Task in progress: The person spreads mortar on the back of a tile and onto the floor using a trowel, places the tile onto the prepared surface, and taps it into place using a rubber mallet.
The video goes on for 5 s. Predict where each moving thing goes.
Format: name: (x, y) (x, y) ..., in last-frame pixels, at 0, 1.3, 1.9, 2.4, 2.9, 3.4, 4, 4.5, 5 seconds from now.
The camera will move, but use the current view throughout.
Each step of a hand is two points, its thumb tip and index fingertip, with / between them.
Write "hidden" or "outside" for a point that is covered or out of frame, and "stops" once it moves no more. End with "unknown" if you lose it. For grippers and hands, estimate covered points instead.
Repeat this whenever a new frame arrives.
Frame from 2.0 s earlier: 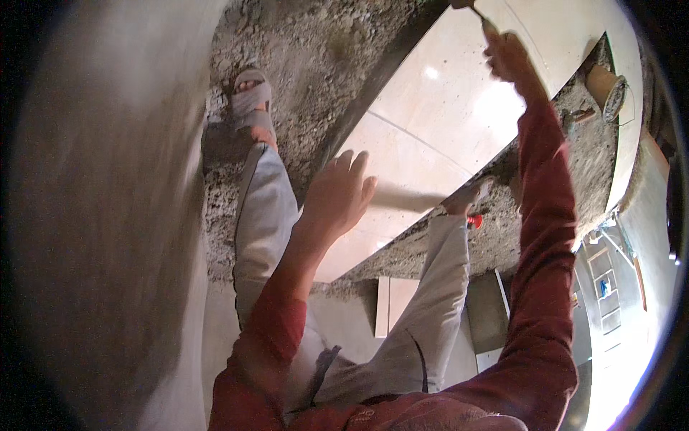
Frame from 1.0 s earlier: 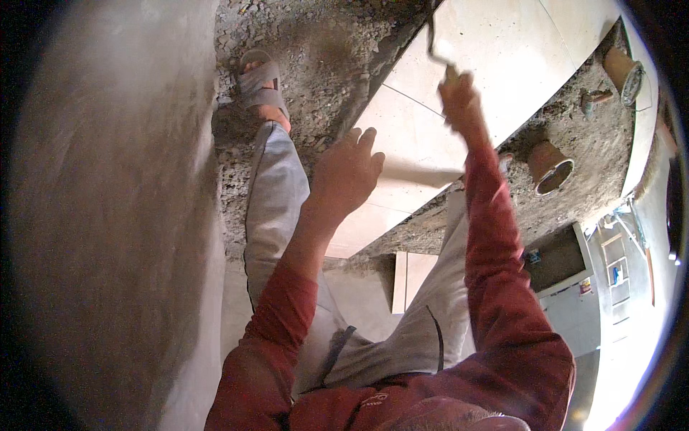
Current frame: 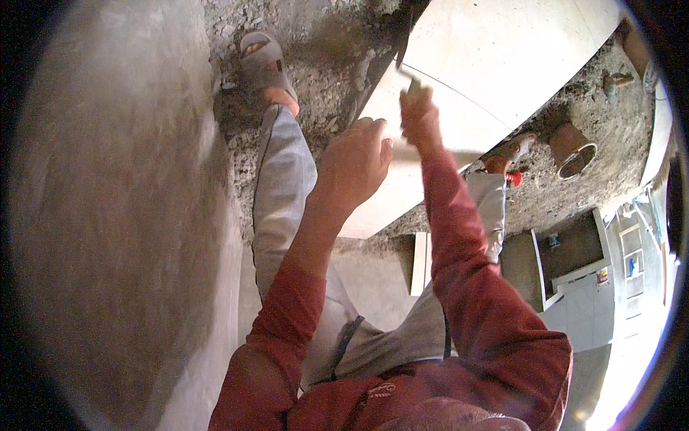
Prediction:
steel trowel with wooden handle: (402, 59) outside outside hidden hidden hidden hidden hidden outside
left hand: (388, 143)/(381, 125) (400, 135)/(390, 114) (403, 127)/(394, 106) (404, 122)/(396, 99) (419, 122)/(410, 98) (408, 115)/(398, 93) (409, 120)/(400, 97) (415, 123)/(407, 102) (418, 123)/(411, 100)
right hand: (405, 93)/(414, 95) outside outside unknown

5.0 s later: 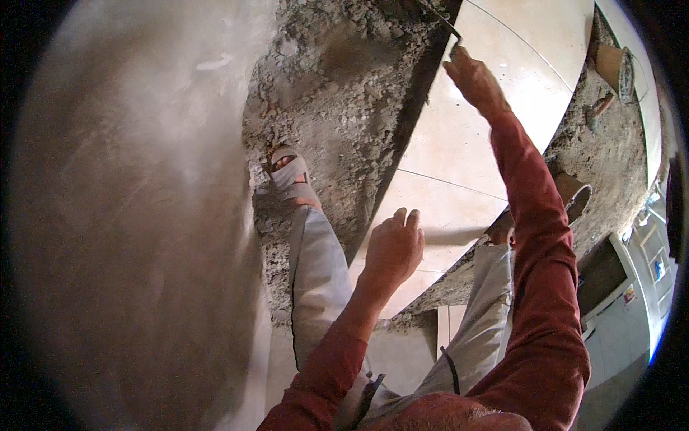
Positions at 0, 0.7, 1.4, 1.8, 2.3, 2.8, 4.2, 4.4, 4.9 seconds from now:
steel trowel with wooden handle: (447, 25) (390, 27) (341, 35) (321, 59) (423, 25) hidden (393, 72) (419, 41) (413, 114)
left hand: (419, 231)/(413, 213) (422, 236)/(417, 215) (421, 238)/(415, 219) (422, 242)/(416, 227) (423, 251)/(417, 232) (422, 243)/(415, 225) (421, 239)/(413, 224) (422, 246)/(415, 232) (419, 251)/(410, 241)
right hand: (447, 65)/(454, 57) outside (369, 68)/(368, 53) (345, 98)/(348, 79) (419, 43)/(424, 29) (423, 15)/(422, 8) (418, 98)/(421, 82) (422, 84)/(429, 70) (411, 141)/(405, 149)

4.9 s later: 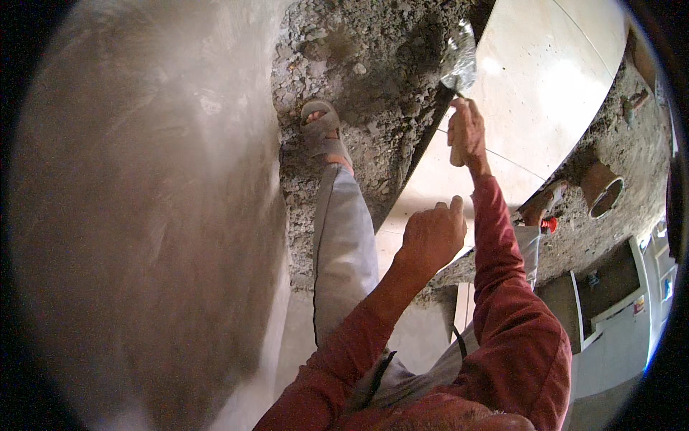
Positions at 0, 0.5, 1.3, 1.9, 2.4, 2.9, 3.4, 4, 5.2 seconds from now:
steel trowel with wooden handle: (459, 71) (382, 73) (362, 68) outside (353, 63) (426, 7) outside hidden hidden
left hand: (461, 217)/(452, 205) (456, 209)/(455, 181) (436, 239)/(429, 239) (442, 224)/(432, 222) (441, 230)/(433, 227) (438, 229)/(429, 225) (439, 230)/(428, 227) (445, 223)/(437, 217) (439, 212)/(432, 206)
right hand: (456, 99)/(448, 108) (398, 101)/(396, 87) (382, 102)/(386, 94) (433, 28)/(424, 19) (373, 95)/(372, 84) (427, 29)/(428, 36) outside/(428, 4) outside outside

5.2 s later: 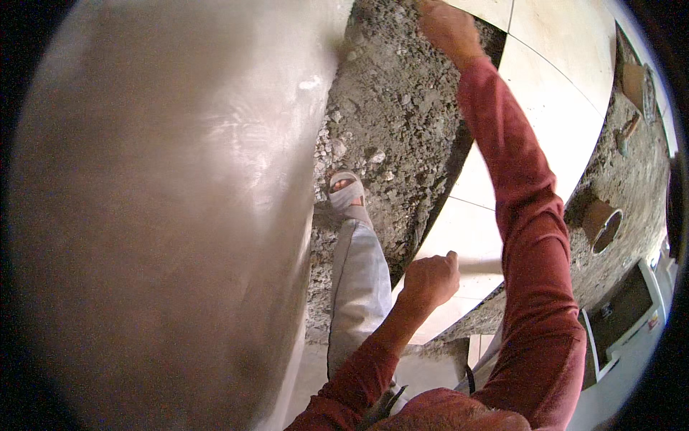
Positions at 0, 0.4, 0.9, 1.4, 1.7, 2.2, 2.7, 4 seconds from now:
steel trowel with wooden handle: hidden (427, 9) (449, 58) (464, 104) (431, 170) (531, 123) (448, 224) (390, 293)
left hand: (451, 270)/(445, 265) (456, 269)/(448, 260) (459, 273)/(451, 264) (457, 284)/(450, 281) (461, 296)/(452, 296) (450, 291)/(441, 289) (451, 284)/(443, 285) (455, 294)/(447, 294)
right hand: (431, 9)/outside (439, 29)/(437, 13) (463, 37)/(462, 30) (473, 144)/(482, 128) (434, 207)/(443, 193) (524, 137)/(528, 132) (468, 242)/(471, 239) (424, 272)/(425, 274)

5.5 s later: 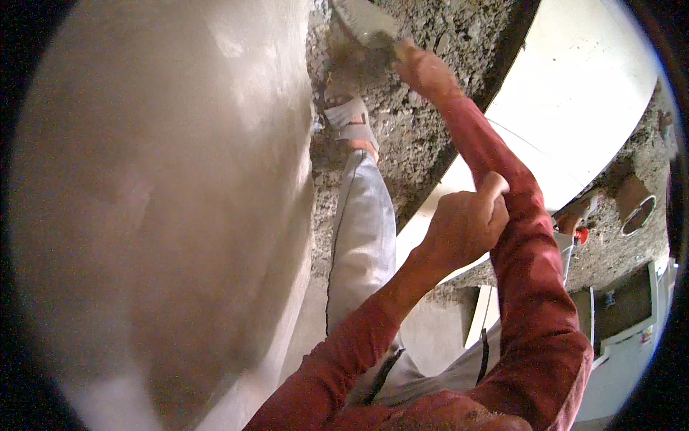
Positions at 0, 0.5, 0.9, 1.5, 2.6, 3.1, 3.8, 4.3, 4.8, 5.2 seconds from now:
steel trowel with wooden handle: (375, 28) outside (422, 128) (480, 131) (617, 239) (635, 265) hidden hidden hidden hidden
brown bucket with thin cement slurry: (635, 205) (635, 205) (635, 205) (635, 205) (634, 202) (636, 230) (633, 228) (633, 228) (633, 228) hidden
left hand: (495, 196)/(496, 187) (497, 189)/(500, 183) (481, 189)/(482, 183) (415, 150)/(420, 139) (600, 372)/(607, 355) (610, 332)/(625, 314) (645, 310)/(647, 299) (628, 185)/(618, 175) (551, 113)/(532, 116) (506, 57)/(486, 67)
right hand: (403, 70)/(404, 61) (472, 43)/(472, 31) (433, 164)/(439, 147) (484, 168)/(488, 160) (628, 237)/(624, 233) (649, 256)/(644, 257) unknown

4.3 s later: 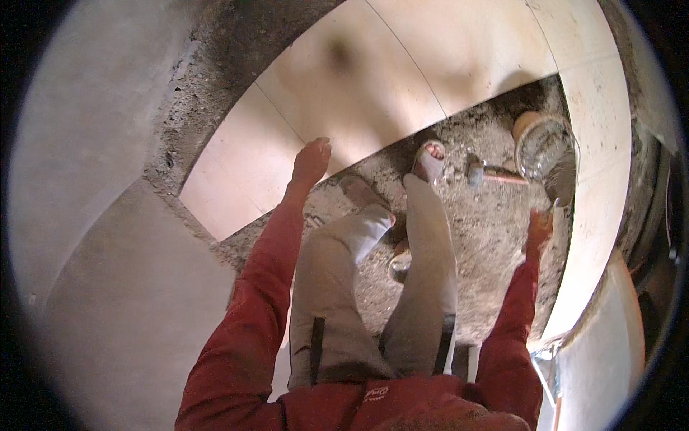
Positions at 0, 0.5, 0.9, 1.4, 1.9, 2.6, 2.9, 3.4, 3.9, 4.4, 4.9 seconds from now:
steel trowel with wooden handle: (559, 191) (510, 159) (503, 163) (495, 167) (487, 172) (487, 172) (487, 172) (487, 172) hidden hidden hidden
brown mortar bucket with wire handle: (541, 145) (541, 145) (541, 145) (541, 145) (541, 145) (549, 147) (521, 140) (364, 44) (242, 33) (268, 20) outside
left hand: (331, 148)/(327, 141) (309, 101)/(289, 95) (287, 56)/(272, 57) (385, 93)/(374, 75) (365, 107)/(354, 90) (310, 106)/(306, 97) (304, 112)/(303, 102) (353, 77)/(368, 64) (212, 72)/(215, 62) (235, 31)/(227, 32) (257, 1)/(241, 4)
right hand: (533, 207)/(537, 209) (486, 164)/(493, 166) (501, 146)/(508, 146) (511, 144)/(517, 143) (541, 189)/(549, 188) (564, 166)/(558, 168) (567, 139)/(557, 153) (378, 39)/(376, 61) (258, 11)/(275, 6) (297, 7)/outside outside

